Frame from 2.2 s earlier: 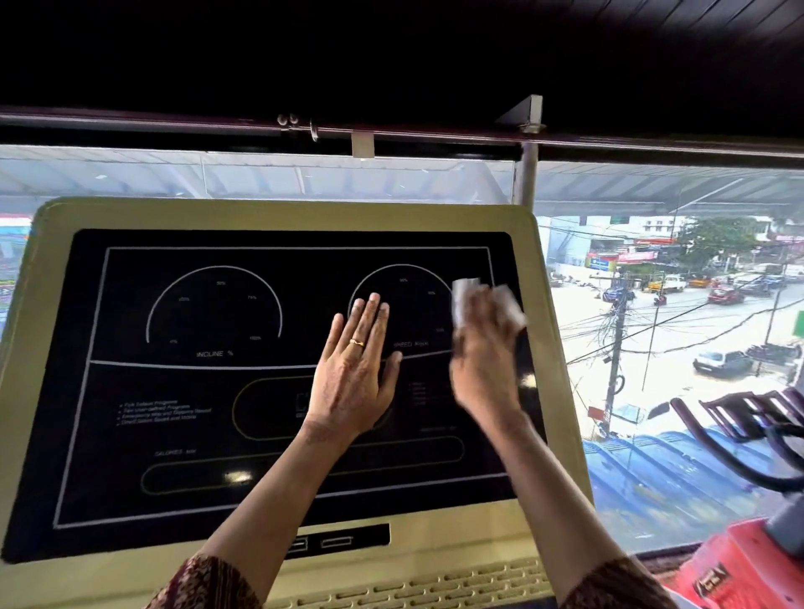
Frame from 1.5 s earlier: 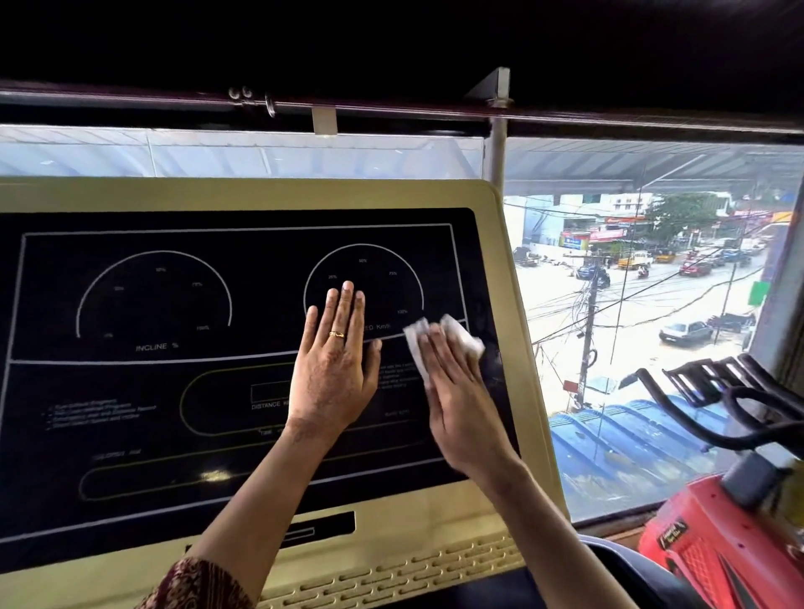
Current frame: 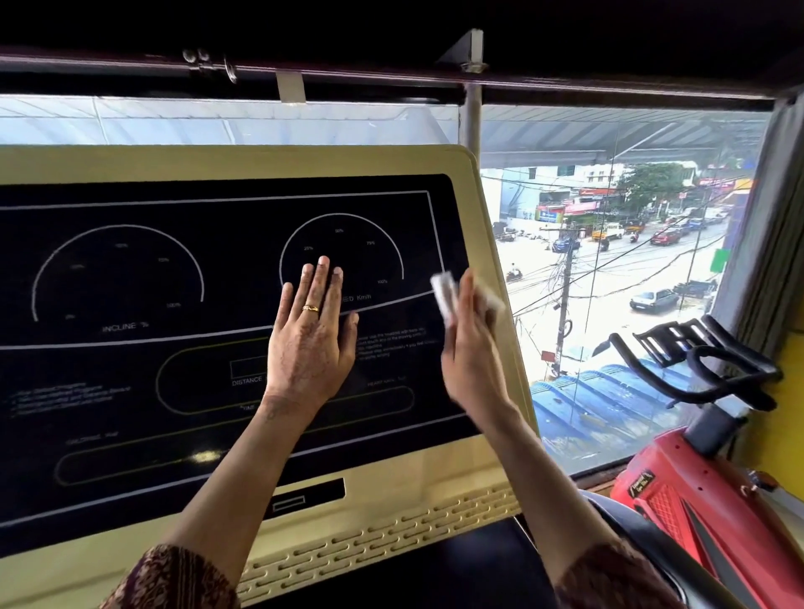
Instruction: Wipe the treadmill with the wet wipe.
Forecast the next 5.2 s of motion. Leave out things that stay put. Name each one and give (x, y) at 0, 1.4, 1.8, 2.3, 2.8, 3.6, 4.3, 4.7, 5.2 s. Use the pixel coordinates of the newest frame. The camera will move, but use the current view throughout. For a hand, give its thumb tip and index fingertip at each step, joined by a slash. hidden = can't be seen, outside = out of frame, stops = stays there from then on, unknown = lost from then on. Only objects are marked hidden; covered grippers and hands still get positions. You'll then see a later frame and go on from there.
white wet wipe: (462, 299) (312, 440) (296, 407) (357, 441) (457, 396) (470, 373) (504, 374) (462, 448) (430, 498)
left hand: (350, 312)/(329, 271) (258, 440)/(228, 391) (256, 442)/(226, 393) (298, 421)/(273, 372) (359, 418)/(336, 368) (405, 409)/(385, 358) (406, 411)/(384, 360) (401, 426)/(385, 377) (386, 468)/(373, 416)
right hand: (447, 323)/(472, 273) (341, 494)/(285, 442) (319, 461)/(269, 408) (401, 464)/(349, 418) (471, 447)/(441, 389) (467, 425)/(464, 358) (479, 420)/(480, 363) (443, 500)/(436, 447) (457, 554)/(403, 491)

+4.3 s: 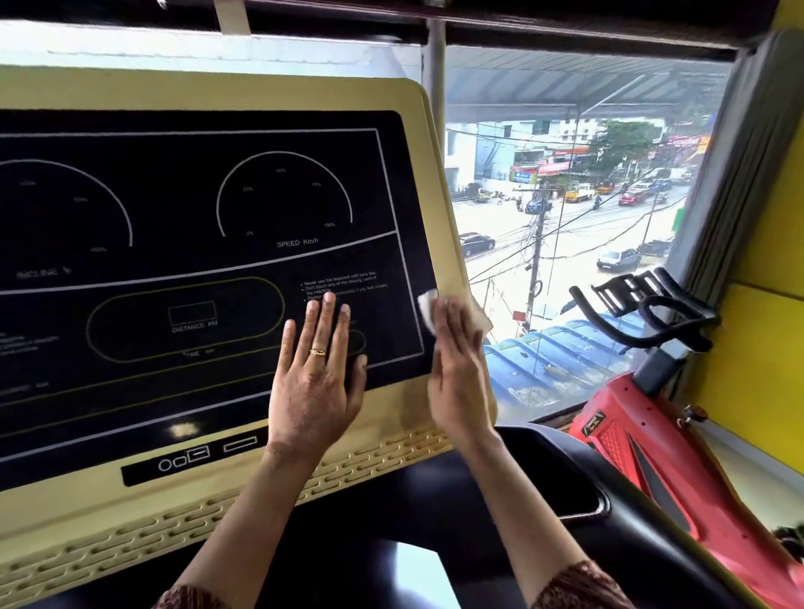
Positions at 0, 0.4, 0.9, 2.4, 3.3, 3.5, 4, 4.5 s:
white wet wipe: (454, 315) (411, 386) (382, 433) (221, 449) (112, 424) (184, 438) (93, 377) (141, 314)
left hand: (357, 353)/(334, 305) (351, 368)/(335, 321) (337, 407)/(324, 359) (111, 508)/(112, 453) outside outside (1, 445)/outside (4, 443)/outside
right hand: (430, 361)/(430, 305) (394, 433)/(387, 386) (408, 481)/(356, 427) (235, 508)/(162, 480) (78, 476)/(87, 405) (127, 458)/(194, 395) (67, 434)/(65, 371) (106, 355)/(115, 297)

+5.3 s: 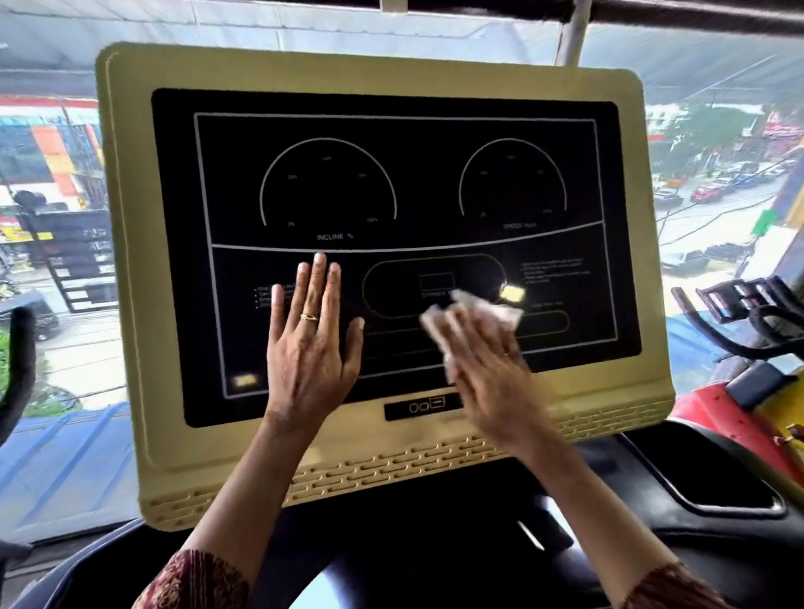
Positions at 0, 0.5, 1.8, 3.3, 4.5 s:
white wet wipe: (470, 320) (485, 253) (476, 164) (313, 127) (163, 236)
left hand: (355, 312)/(323, 262) (363, 286)/(328, 237) (364, 288)/(329, 242) (239, 227)/(213, 175) (141, 354)/(104, 303)
right hand: (448, 357)/(443, 309) (459, 274)/(468, 227) (456, 191)/(462, 143) (290, 173)/(275, 118) (155, 254)/(129, 212)

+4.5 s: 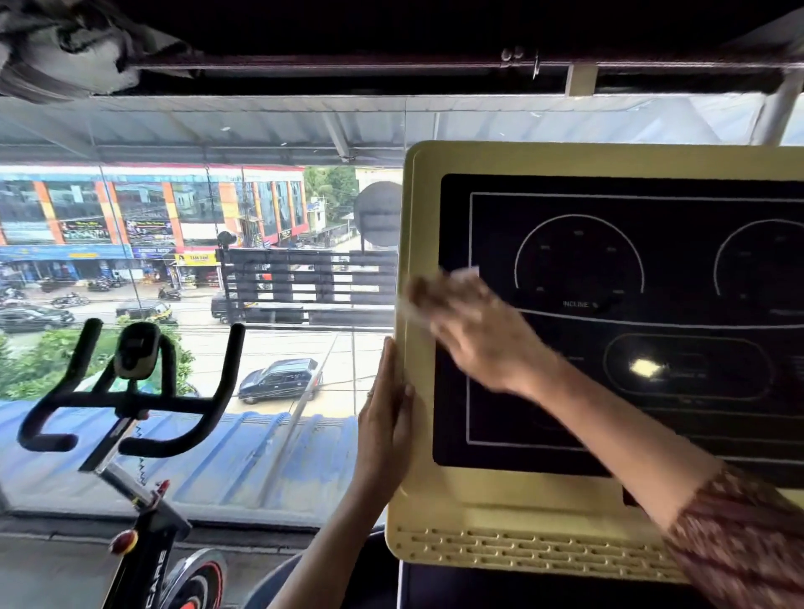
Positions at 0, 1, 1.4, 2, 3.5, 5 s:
white wet wipe: (440, 290) (423, 471) (467, 463) (493, 441) (449, 241) (408, 484)
left hand: (406, 388)/(389, 341) (375, 464)/(383, 432) (394, 469)/(385, 428) (435, 427)/(427, 377) (436, 358)/(421, 302) (388, 521)/(384, 486)
right hand: (434, 305)/(415, 269) (425, 517)/(391, 471) (438, 500)/(429, 437) (497, 467)/(494, 406) (438, 258)/(452, 213) (424, 542)/(401, 481)

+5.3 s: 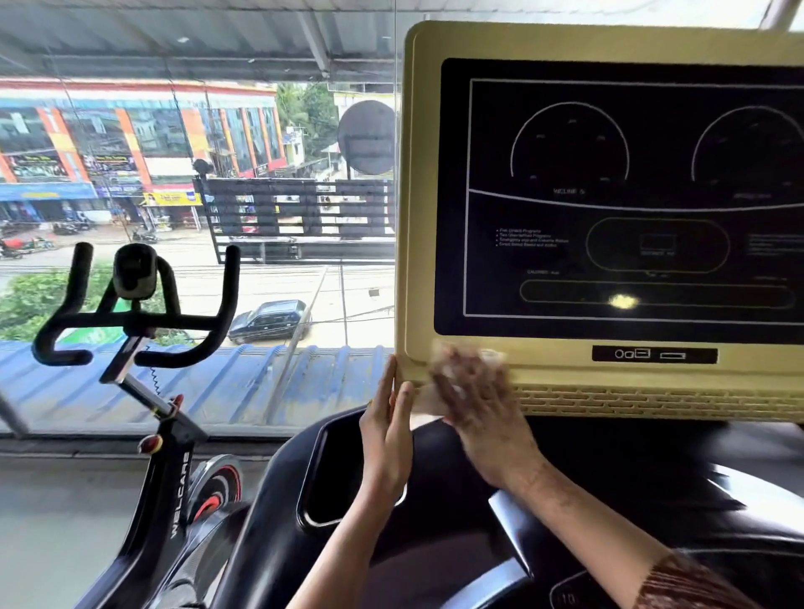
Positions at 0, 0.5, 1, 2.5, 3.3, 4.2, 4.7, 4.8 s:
white wet wipe: (459, 377) (536, 387) (536, 371) (584, 304) (664, 360) outside outside (789, 375)
left hand: (412, 381)/(396, 358) (471, 396)/(467, 347) (479, 381)/(477, 334) (547, 352)/(532, 309) (639, 363)/(630, 320) (764, 366)/(763, 319) (773, 366)/(767, 319) (782, 371)/(765, 320)
right hand: (461, 410)/(432, 361) (569, 420)/(545, 359) (529, 396)/(535, 343) (594, 320)/(590, 276) (648, 400)/(652, 342) outside outside (767, 414)/(787, 357)

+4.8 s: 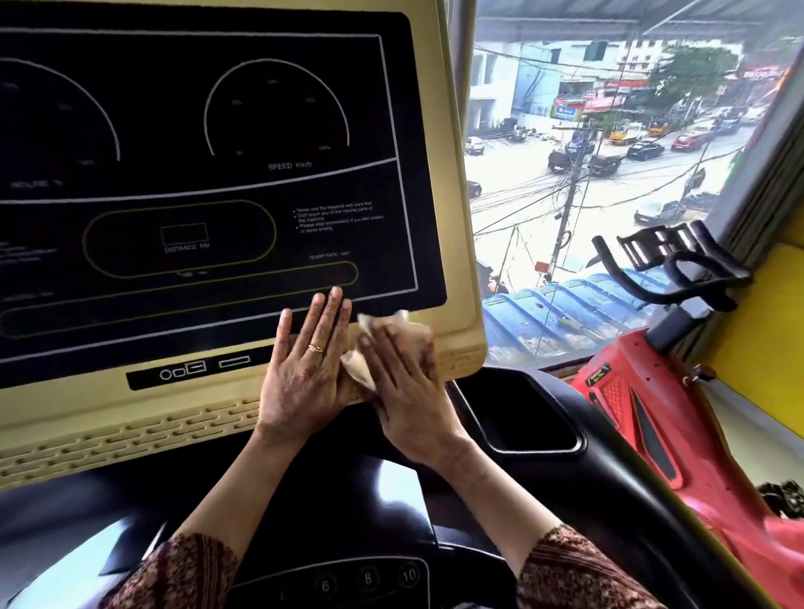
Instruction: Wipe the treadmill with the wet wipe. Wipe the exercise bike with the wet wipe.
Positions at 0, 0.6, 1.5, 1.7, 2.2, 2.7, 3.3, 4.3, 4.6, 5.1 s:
white wet wipe: (383, 347) (381, 384) (344, 382) (271, 415) (123, 562) outside hidden hidden hidden hidden
left hand: (356, 349)/(337, 298) (333, 354)/(333, 308) (284, 412)/(297, 357) (224, 433)/(225, 386) outside/(27, 542) outside unknown
right hand: (374, 389)/(370, 331) (415, 394)/(369, 358) (369, 398)/(340, 359) (306, 416)/(295, 380) (158, 608)/(161, 517) outside unknown

